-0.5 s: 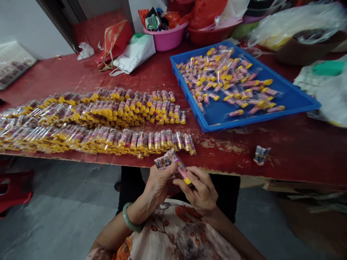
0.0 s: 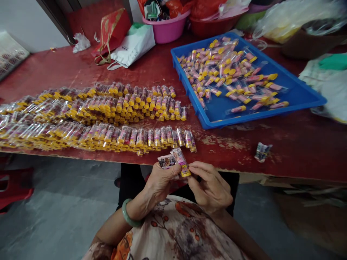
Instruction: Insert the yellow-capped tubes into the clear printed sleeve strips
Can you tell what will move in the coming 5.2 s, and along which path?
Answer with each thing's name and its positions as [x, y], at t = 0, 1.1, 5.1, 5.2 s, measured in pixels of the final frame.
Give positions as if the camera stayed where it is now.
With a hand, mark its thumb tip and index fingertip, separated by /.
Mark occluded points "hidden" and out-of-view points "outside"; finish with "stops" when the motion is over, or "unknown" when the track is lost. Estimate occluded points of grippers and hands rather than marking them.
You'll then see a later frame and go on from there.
pink tube with yellow cap: [183, 165] [178, 160] [248, 179] [251, 180]
bunch of clear printed sleeves: [168, 161] [164, 160] hidden [217, 161]
right hand: [190, 175]/[189, 169] [186, 172]/[180, 171] [229, 179]/[234, 173] [233, 176]/[238, 172]

